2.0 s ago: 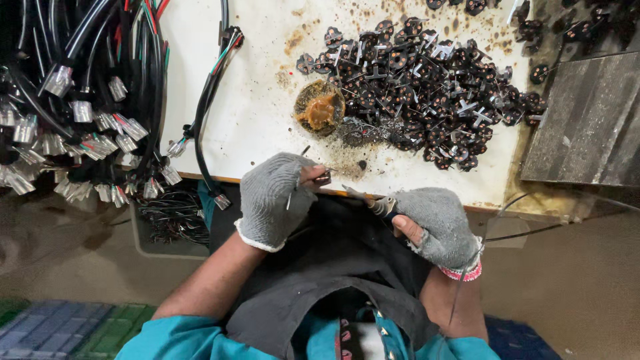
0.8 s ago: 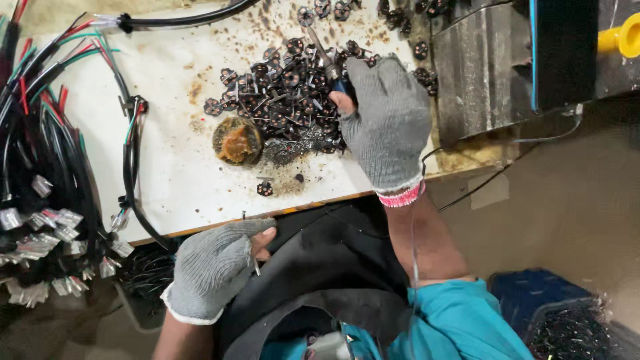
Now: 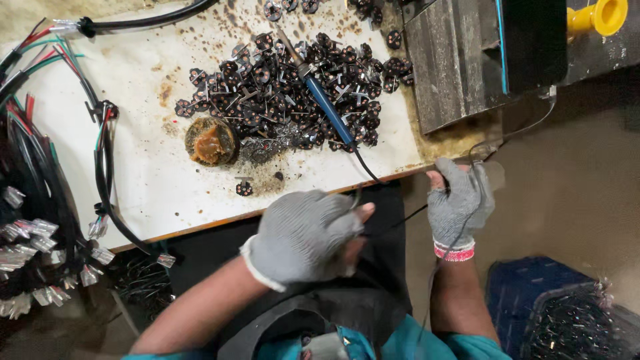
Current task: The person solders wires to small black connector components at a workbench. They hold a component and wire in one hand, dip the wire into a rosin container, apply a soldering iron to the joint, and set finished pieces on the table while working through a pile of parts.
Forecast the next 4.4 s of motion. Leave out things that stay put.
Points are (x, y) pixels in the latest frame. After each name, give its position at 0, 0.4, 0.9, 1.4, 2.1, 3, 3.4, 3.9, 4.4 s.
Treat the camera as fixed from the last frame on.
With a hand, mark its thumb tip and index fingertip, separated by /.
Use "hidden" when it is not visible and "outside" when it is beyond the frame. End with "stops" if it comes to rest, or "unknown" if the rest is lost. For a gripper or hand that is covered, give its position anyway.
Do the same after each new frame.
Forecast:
thin solder wire with dark end: (355, 201) (456, 147) (474, 135) (468, 132) (460, 138) (445, 185) (257, 186) (238, 190) (235, 193)
left hand: (355, 245)/(370, 207) (441, 175)/(435, 168) (459, 166)/(454, 157) (448, 161)/(446, 153) (447, 169)/(440, 160) (420, 209)/(436, 196) (270, 200)/(275, 191) (239, 196)/(249, 192) (251, 202)/(252, 196)
right hand: (429, 169)/(441, 161) (452, 162)/(459, 158) (433, 157)/(454, 154) (435, 161)/(450, 149) (449, 154)/(467, 160) (442, 174)/(446, 174) (386, 259)/(385, 254) (351, 276)/(357, 271) (344, 277)/(353, 271)

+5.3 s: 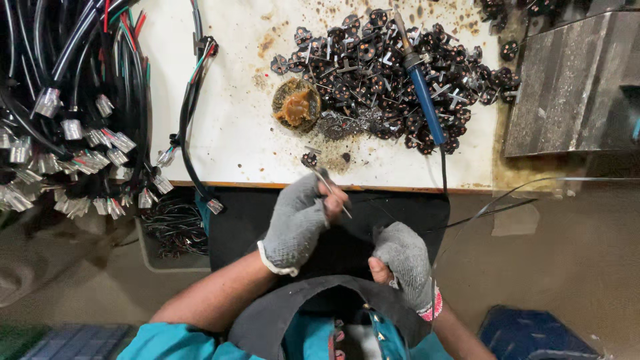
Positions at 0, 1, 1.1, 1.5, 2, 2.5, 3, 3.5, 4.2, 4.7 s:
thin solder wire with dark end: (332, 193) (334, 198) (339, 200) (309, 183) (314, 184) (348, 211) (342, 204) (349, 203) (317, 178) (265, 159)
left hand: (337, 198)/(335, 201) (343, 211)/(336, 215) (350, 218)/(339, 222) (334, 204)/(333, 205) (326, 199)/(332, 198) (350, 222)/(352, 228) (348, 215)/(345, 221) (350, 215)/(355, 218) (333, 193)/(340, 194) (285, 165)/(289, 163)
right hand: (370, 256)/(380, 261) (363, 257)/(374, 259) (362, 257)/(372, 258) (362, 256)/(372, 256) (361, 256)/(372, 259) (362, 257)/(372, 258) (358, 251)/(368, 252) (362, 247)/(368, 241) (362, 246)/(374, 250) (460, 248)/(451, 256)

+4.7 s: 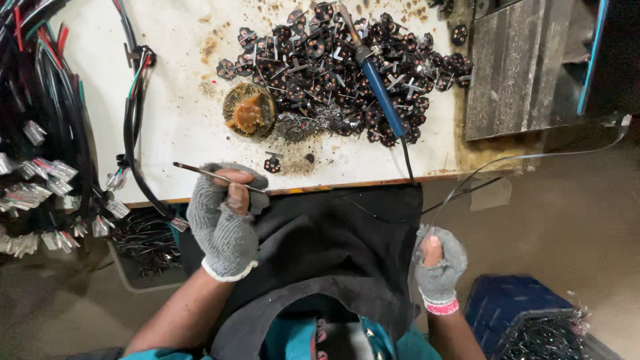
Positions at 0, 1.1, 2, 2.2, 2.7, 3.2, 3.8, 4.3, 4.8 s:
thin solder wire with dark end: (219, 177) (296, 188) (298, 185) (298, 187) (298, 191) (298, 193) (268, 200) (269, 186) (257, 178)
left hand: (240, 182)/(247, 177) (300, 207)/(291, 206) (302, 208)/(297, 204) (302, 209)/(300, 204) (301, 212)/(295, 206) (297, 218)/(294, 206) (296, 213)/(294, 204) (277, 191)/(278, 184) (263, 184)/(267, 177)
right hand: (431, 237)/(423, 245) (476, 179)/(476, 198) (464, 198)/(476, 186) (467, 188)/(485, 185) (511, 141)/(531, 168) (533, 151)/(551, 163) (373, 217)/(376, 210) (335, 225)/(335, 213) (326, 216)/(327, 207)

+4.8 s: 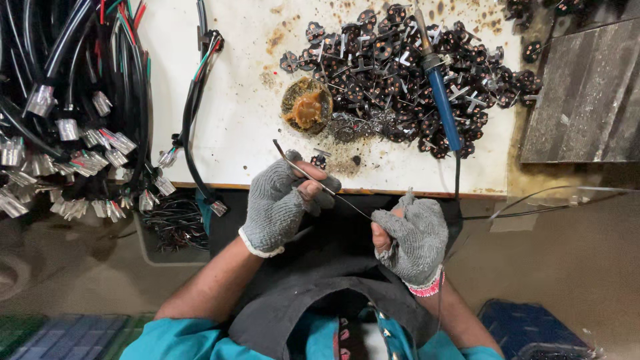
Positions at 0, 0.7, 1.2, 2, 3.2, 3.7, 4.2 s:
thin solder wire with dark end: (310, 177) (319, 190) (328, 190) (334, 194) (361, 191) (359, 198) (365, 200)
left hand: (315, 184)/(319, 177) (335, 200)/(336, 192) (342, 201)/(345, 195) (348, 204)/(351, 198) (341, 222)/(348, 209) (347, 221)/(354, 206) (344, 223)/(354, 207)
right hand: (374, 224)/(377, 216) (365, 210)/(365, 200) (365, 207)/(368, 198) (365, 206)/(370, 198) (371, 220)/(383, 193) (361, 200)/(372, 189) (381, 191)/(387, 191)

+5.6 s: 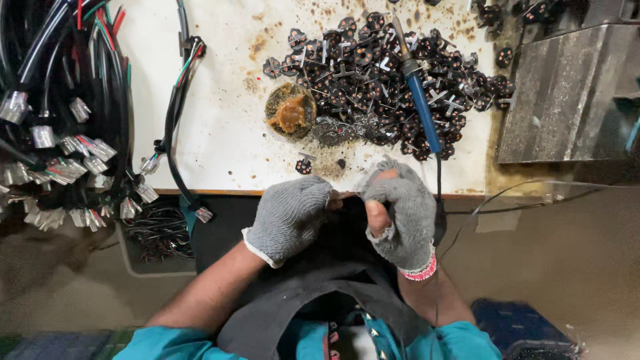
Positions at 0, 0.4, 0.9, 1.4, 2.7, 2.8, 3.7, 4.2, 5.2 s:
blue-handled soldering iron: (415, 83) (415, 83) (415, 83) (415, 83) (415, 83) (415, 83) (415, 83) (415, 83) (423, 181)
thin solder wire with dark end: (348, 194) (349, 194) (336, 192) (311, 194) (279, 183) (265, 181) (304, 198) (294, 188) (292, 185)
left hand: (327, 217)/(335, 205) (326, 217)/(333, 202) (321, 215)/(330, 206) (324, 200)/(327, 195) (280, 183)/(281, 175) (269, 190)/(275, 181) (320, 201)/(283, 213) (313, 193)/(272, 202) (310, 187)/(269, 198)
right hand: (372, 195)/(376, 192) (389, 190)/(392, 184) (443, 301)/(445, 274) (332, 223)/(346, 203) (360, 207)/(364, 203) (377, 204)/(380, 202) (350, 219)/(359, 212) (351, 215)/(363, 206) (442, 193)/(441, 176)

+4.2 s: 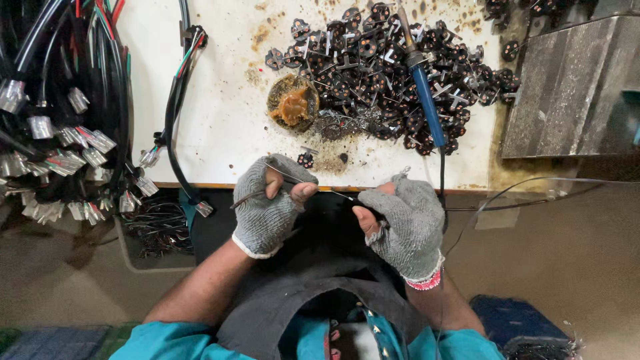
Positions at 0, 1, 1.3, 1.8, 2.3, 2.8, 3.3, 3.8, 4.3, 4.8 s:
blue-handled soldering iron: (420, 76) (426, 175) (419, 193) (419, 198) (423, 199) (424, 198) (423, 149) (437, 150) (452, 151) (437, 103)
thin solder wire with dark end: (296, 180) (294, 177) (296, 179) (294, 178) (294, 177) (291, 177) (323, 199) (470, 198) (382, 197) (315, 235)
left hand: (315, 186)/(273, 195) (312, 179)/(270, 190) (313, 179)/(271, 191) (309, 179)/(268, 191) (307, 178)/(267, 191) (304, 177)/(266, 189) (320, 194)/(274, 199) (505, 258)/(453, 194) (378, 253)/(356, 239) (329, 264)/(328, 238)
right hand: (354, 207)/(367, 198) (447, 186)/(447, 167) (447, 217)/(439, 188) (448, 212)/(439, 191) (449, 203)/(443, 192) (448, 196)/(444, 192) (439, 162)/(452, 159) (443, 175)/(454, 171) (469, 175)/(487, 177) (439, 154)/(464, 143)

